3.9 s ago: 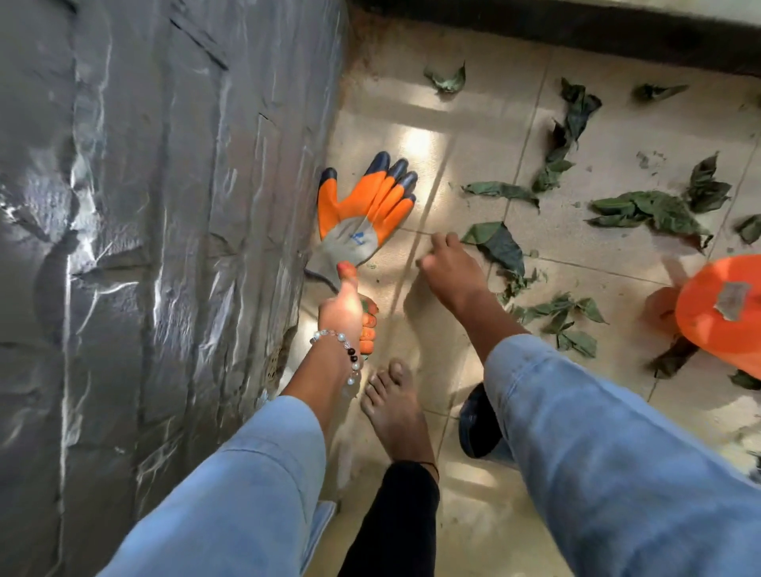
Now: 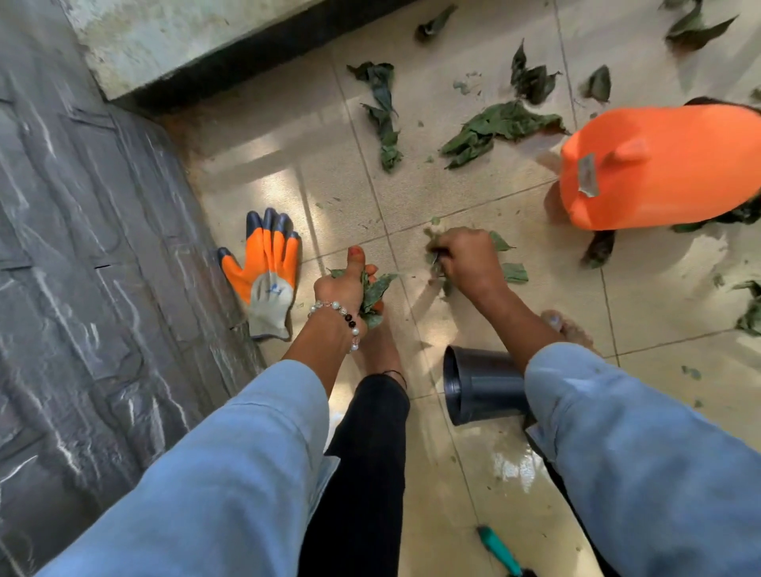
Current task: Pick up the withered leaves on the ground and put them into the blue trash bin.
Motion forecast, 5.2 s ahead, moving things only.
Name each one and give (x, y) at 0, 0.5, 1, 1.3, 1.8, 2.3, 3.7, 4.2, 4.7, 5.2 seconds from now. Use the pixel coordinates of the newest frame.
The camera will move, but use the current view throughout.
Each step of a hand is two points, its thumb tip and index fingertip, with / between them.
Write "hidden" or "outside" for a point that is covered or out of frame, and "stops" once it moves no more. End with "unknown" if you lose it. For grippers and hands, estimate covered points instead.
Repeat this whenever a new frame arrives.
bunch of withered green leaves: (373, 293) (407, 296) (422, 293) (429, 287) (452, 295) (497, 297) hidden hidden hidden hidden
left hand: (378, 243)/(388, 268) (417, 240)/(422, 270) (415, 243)/(425, 269) (423, 232)/(431, 263) (462, 239)/(441, 260) (495, 234)/(504, 269) unknown
right hand: (451, 244)/(441, 234) (458, 278)/(450, 261) (524, 288)/(515, 260) (545, 262)/(546, 250) (513, 326)/(522, 289) (583, 299)/(593, 288) unknown

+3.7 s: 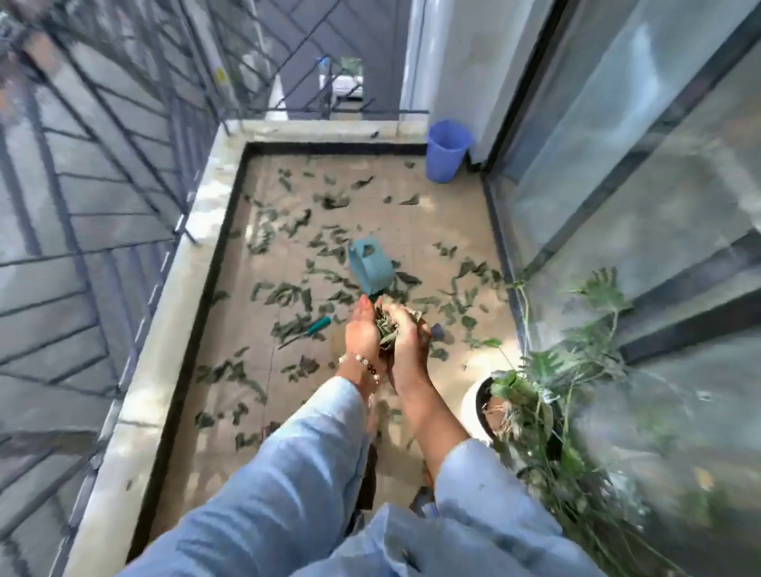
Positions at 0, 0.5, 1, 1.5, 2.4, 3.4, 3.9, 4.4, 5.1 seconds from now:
bunch of withered green leaves: (386, 325) (467, 185) (539, 104) (506, 52) (454, 89) (460, 50) hidden hidden hidden
left hand: (363, 292)/(386, 297) (455, 163)/(476, 179) (512, 82)/(535, 104) (475, 41)/(501, 50) (440, 93)/(449, 98) (429, 73)/(425, 81) (444, 150)/(434, 160) (475, 238)/(465, 251) (427, 395)/(420, 413)
right hand: (382, 306)/(378, 311) (474, 173)/(479, 173) (537, 97)/(527, 111) (494, 48)/(491, 54) (458, 93)/(453, 102) (438, 59)/(438, 66) (420, 129)/(415, 135) (433, 215)/(422, 225) (374, 363)/(370, 365)

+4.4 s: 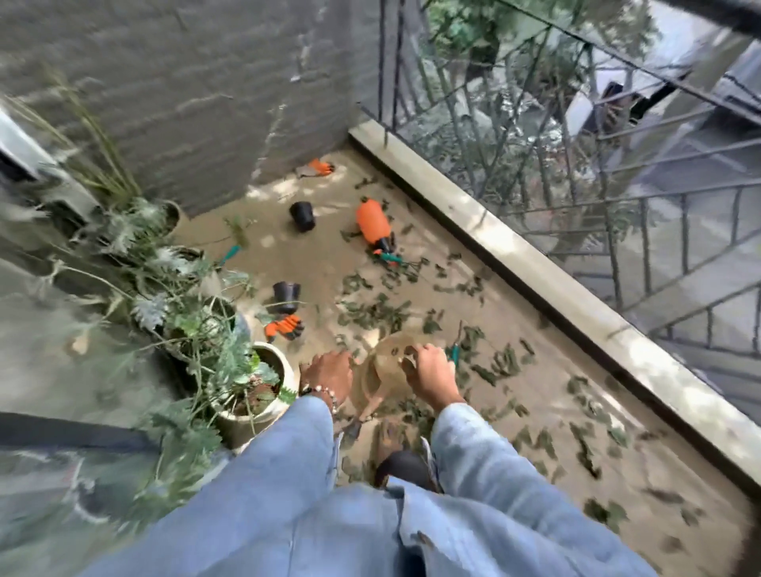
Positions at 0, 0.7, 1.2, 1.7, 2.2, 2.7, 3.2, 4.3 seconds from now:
bunch of withered green leaves: (354, 233) (354, 233) (354, 233) (354, 233) (354, 233) (354, 233) (354, 233) (375, 226)
left hand: (347, 368)/(349, 355) (312, 230)/(312, 226) (283, 136)/(285, 135) (317, 99)/(320, 102) (344, 90)/(348, 96) (355, 161)/(357, 165) (342, 198)/(342, 198) (359, 168)/(358, 172)
right hand: (403, 360)/(409, 355) (358, 228)/(361, 233) (341, 137)/(341, 145) (358, 113)/(361, 122) (371, 133)/(372, 138) (345, 195)/(345, 202) (354, 232)/(353, 238) (371, 199)/(375, 200)

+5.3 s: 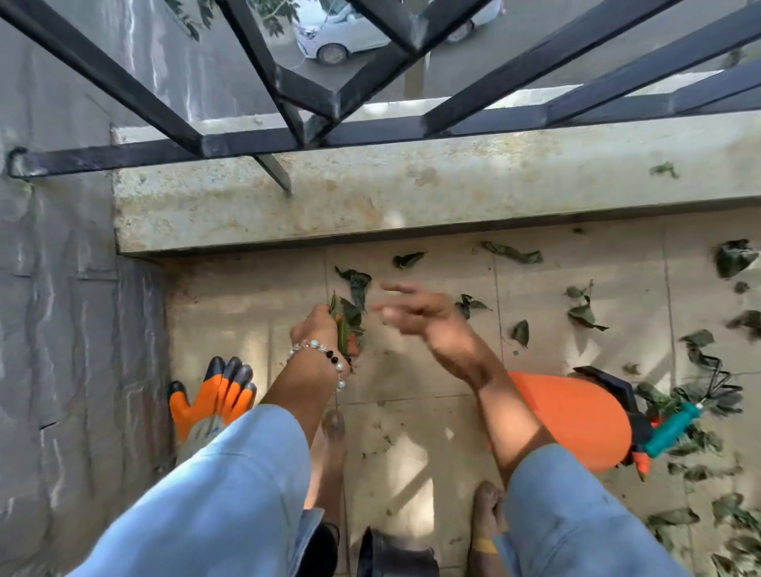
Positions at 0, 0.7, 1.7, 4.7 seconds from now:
bunch of withered green leaves: (342, 326) (293, 327) (323, 343) (666, 392)
left hand: (328, 310)/(333, 320) (286, 285)/(287, 313) (315, 281)/(331, 314) (661, 354)/(677, 377)
right hand: (391, 310)/(384, 299) (363, 316)/(365, 313) (309, 333)/(300, 325) outside/(727, 359)

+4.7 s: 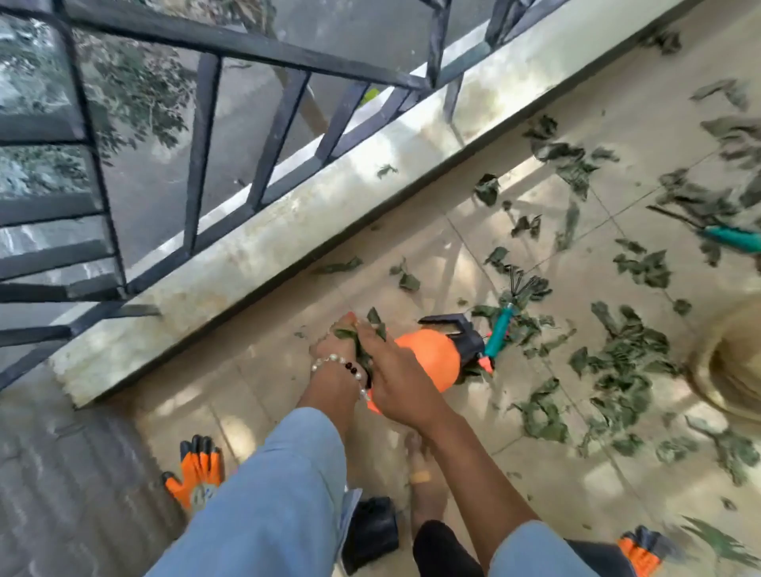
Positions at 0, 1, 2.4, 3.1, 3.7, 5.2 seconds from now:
bunch of withered green leaves: (361, 341) (303, 313) (341, 316) (312, 319) (338, 283) hidden
left hand: (356, 320)/(367, 329) (306, 290)/(303, 302) (339, 281)/(341, 300) (309, 290)/(310, 302) (328, 239)/(332, 255) unknown
right hand: (376, 366)/(354, 316) (364, 275)/(363, 272) (398, 304)/(404, 295) (374, 307)/(388, 295) (408, 285)/(422, 277) unknown

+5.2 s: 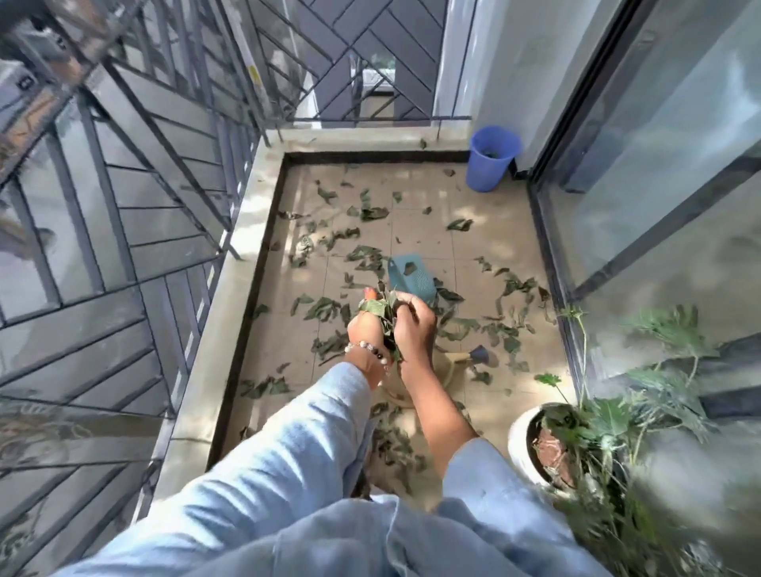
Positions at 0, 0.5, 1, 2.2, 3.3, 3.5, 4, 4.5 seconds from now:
bunch of withered green leaves: (385, 315) (368, 228) (373, 142) (490, 102) (491, 155) (491, 155) (491, 155) hidden
left hand: (370, 306)/(377, 311) (355, 190)/(361, 206) (359, 83)/(374, 129) (493, 40)/(502, 57) (499, 86)/(493, 96) (500, 79)/(499, 87) (478, 110)/(480, 121) (370, 170)/(369, 178)
right hand: (400, 309)/(389, 297) (372, 205)/(367, 200) (358, 84)/(359, 92) (501, 52)/(502, 60) (507, 93)/(503, 96) (507, 91)/(502, 95) (448, 127)/(442, 136) (313, 183)/(312, 191)

